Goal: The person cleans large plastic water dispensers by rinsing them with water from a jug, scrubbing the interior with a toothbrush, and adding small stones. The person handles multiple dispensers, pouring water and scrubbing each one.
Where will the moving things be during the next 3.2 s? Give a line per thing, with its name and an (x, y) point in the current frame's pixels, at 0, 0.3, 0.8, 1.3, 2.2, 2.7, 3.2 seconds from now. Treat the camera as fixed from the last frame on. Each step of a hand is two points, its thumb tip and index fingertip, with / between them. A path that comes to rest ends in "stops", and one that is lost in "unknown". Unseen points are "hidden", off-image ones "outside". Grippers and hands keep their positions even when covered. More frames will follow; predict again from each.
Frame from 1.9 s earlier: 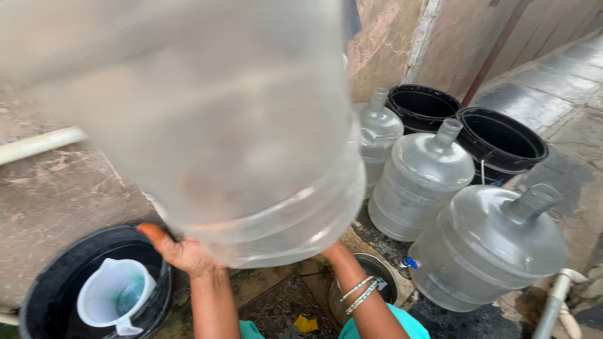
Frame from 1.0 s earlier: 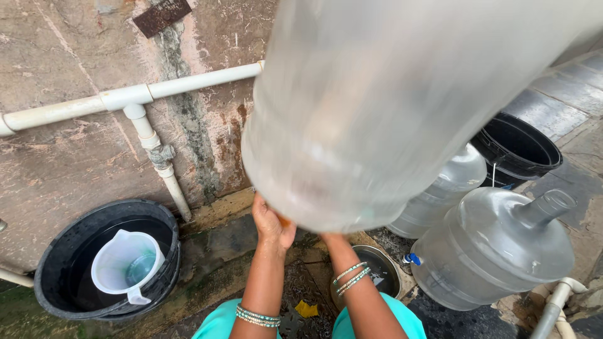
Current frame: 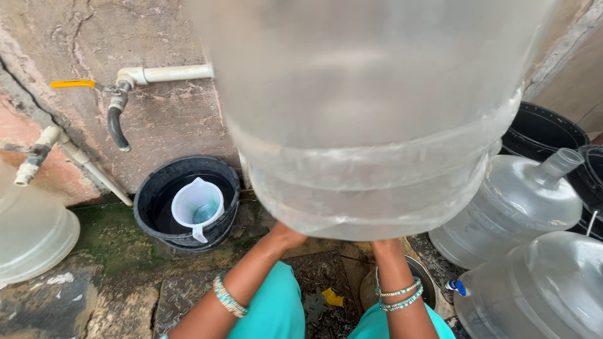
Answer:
large clear plastic water bottle: (367, 108) (144, 172) (85, 337) outside outside outside hidden
left hand: (328, 215)/(331, 203) (296, 286)/(291, 253) (210, 331)/(197, 282) (131, 329)/(61, 291) outside unknown
right hand: (342, 202)/(365, 181) (297, 221)/(315, 178) (110, 329)/(79, 296) outside/(58, 309) (254, 278)/(253, 234) outside outside

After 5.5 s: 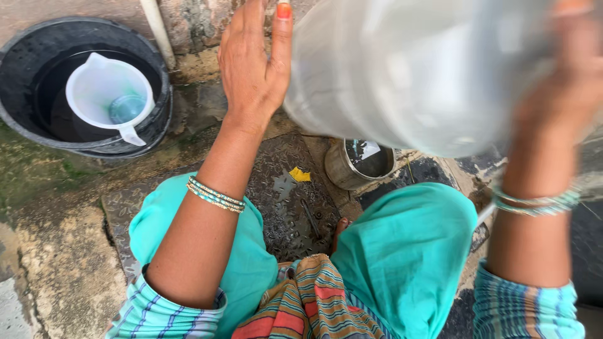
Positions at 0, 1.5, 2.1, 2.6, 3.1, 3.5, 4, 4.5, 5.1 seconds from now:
clear water dispenser with blue tap: (415, 75) (278, 82) (321, 81) (330, 76) (335, 71) (338, 71) (335, 77) (346, 74) (346, 78)
handful of small dark stones: hidden hidden hidden hidden hidden hidden hidden (353, 170) (361, 158)
left hand: (288, 19)/outside (315, 66)/(292, 31) (358, 85)/(352, 54) (360, 86)/(356, 55) (361, 90)/(360, 58) stops
right hand: (501, 36)/(574, 23) (314, 207)/(321, 199) (351, 150)/(349, 146) (356, 155)/(353, 151) (343, 151)/(348, 144) (333, 166)/(337, 154) (332, 168)/(338, 160) (344, 149)/(345, 154) (357, 137)/(351, 140)

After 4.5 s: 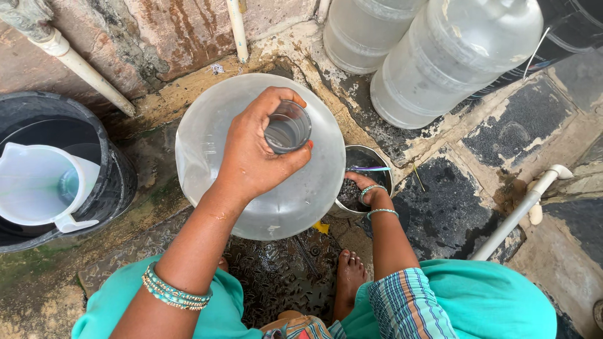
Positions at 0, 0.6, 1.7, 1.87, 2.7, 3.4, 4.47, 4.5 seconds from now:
clear water dispenser with blue tap: (261, 156) (264, 157) (267, 167) (255, 161) (266, 158) (273, 163) stops
handful of small dark stones: (350, 191) (354, 181) (362, 177) (359, 179) (381, 162) (425, 132) (431, 131) (432, 132)
left hand: (309, 145)/(299, 108) (316, 143)/(304, 105) (317, 148)/(297, 106) (303, 134)/(276, 91) (352, 153)/(340, 105) (377, 169)/(382, 122) (387, 165)/(389, 125) (387, 165)/(389, 124)
right hand: (335, 172)/(340, 171) (344, 159)/(340, 160) (375, 159)/(370, 154) (373, 159)/(369, 155) (402, 149)/(399, 144) (473, 116)/(448, 107) (474, 109)/(435, 113) (479, 109)/(434, 114)

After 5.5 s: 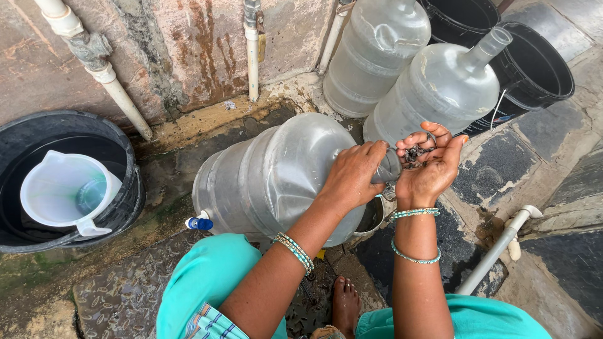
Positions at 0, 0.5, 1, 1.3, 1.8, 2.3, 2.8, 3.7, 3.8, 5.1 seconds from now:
clear water dispenser with blue tap: (281, 183) (280, 182) (271, 171) (257, 166) (254, 166) (256, 166) (257, 167) (279, 171) stops
handful of small dark stones: hidden hidden hidden hidden hidden hidden (367, 199) (407, 175) (422, 167) (420, 167)
left hand: (382, 188)/(382, 151) (383, 187)/(382, 150) (361, 164)/(353, 116) (338, 156)/(328, 105) (334, 158)/(326, 109) (334, 162)/(325, 113) (331, 165)/(325, 118) (366, 183)/(370, 142) (373, 188)/(377, 147) (379, 194)/(384, 152)
right hand: (468, 139)/(425, 129) (478, 150)/(426, 134) (364, 184)/(363, 187) (323, 206)/(328, 196) (324, 208)/(331, 189) (327, 211)/(329, 204) (377, 190)/(367, 185) (426, 167)/(424, 160) (446, 157)/(441, 152) (453, 154)/(433, 151)

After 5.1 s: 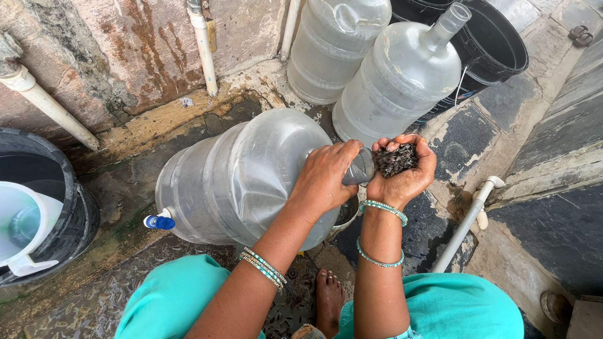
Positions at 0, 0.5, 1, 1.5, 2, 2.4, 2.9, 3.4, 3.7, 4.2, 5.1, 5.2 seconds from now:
clear water dispenser with blue tap: (250, 181) (252, 180) (252, 181) (252, 182) (250, 180) (242, 175) (215, 171) (226, 185) (206, 184) (218, 176) (247, 191) (246, 191)
purple and teal toothbrush: (344, 180) (344, 180) (344, 180) (344, 180) (344, 180) (344, 180) (332, 175) (347, 143) (337, 146) (365, 102) (265, 147) (258, 152)
left hand: (356, 190)/(358, 147) (359, 187)/(361, 147) (359, 185)/(358, 146) (359, 185)/(358, 147) (358, 185)/(359, 142) (336, 172)/(334, 134) (292, 136)/(266, 98) (259, 132)/(230, 97) (257, 130)/(228, 95) (259, 142)/(248, 105) (290, 183)/(298, 141) (288, 181)/(298, 138)
right hand: (427, 143)/(407, 142) (439, 137)/(399, 138) (441, 136)/(400, 135) (444, 142)/(396, 138) (418, 133)/(407, 149) (318, 184)/(325, 184) (332, 161)/(326, 165) (350, 131)/(362, 125) (344, 128)/(354, 123) (384, 90)/(386, 85) (274, 111)/(280, 127) (262, 116)/(269, 124)

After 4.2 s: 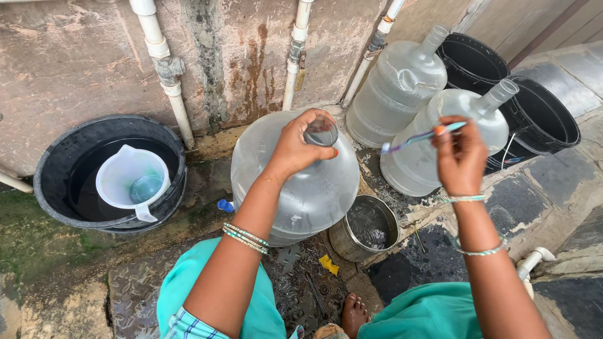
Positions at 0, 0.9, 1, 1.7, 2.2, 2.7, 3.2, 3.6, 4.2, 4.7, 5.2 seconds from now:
clear water dispenser with blue tap: (295, 177) (315, 192) (315, 191) (316, 193) (316, 193) (317, 194) (318, 195) (318, 195) (318, 195) (318, 195) (310, 194)
purple and teal toothbrush: (422, 137) (376, 110) (364, 112) (372, 125) (388, 128) (405, 130) (392, 127) (409, 129) (428, 122) (391, 136) (347, 147)
left hand: (333, 156)/(330, 128) (354, 188)/(363, 160) (352, 186)/(363, 158) (354, 188)/(362, 160) (354, 188)/(360, 167) (354, 178)/(362, 159) (345, 161)/(356, 159) (338, 160)/(349, 157) (339, 164)/(348, 161) (346, 180)/(356, 163) (352, 179)/(358, 154)
right hand: (437, 133)/(439, 130) (356, 130)/(356, 143) (348, 131)/(349, 139) (369, 132)/(364, 136) (401, 118)/(393, 129) (415, 112)/(406, 122) (446, 116)/(400, 122) (377, 141)/(365, 138) (351, 141)/(346, 141) (349, 146)/(348, 152) (362, 140)/(360, 147)

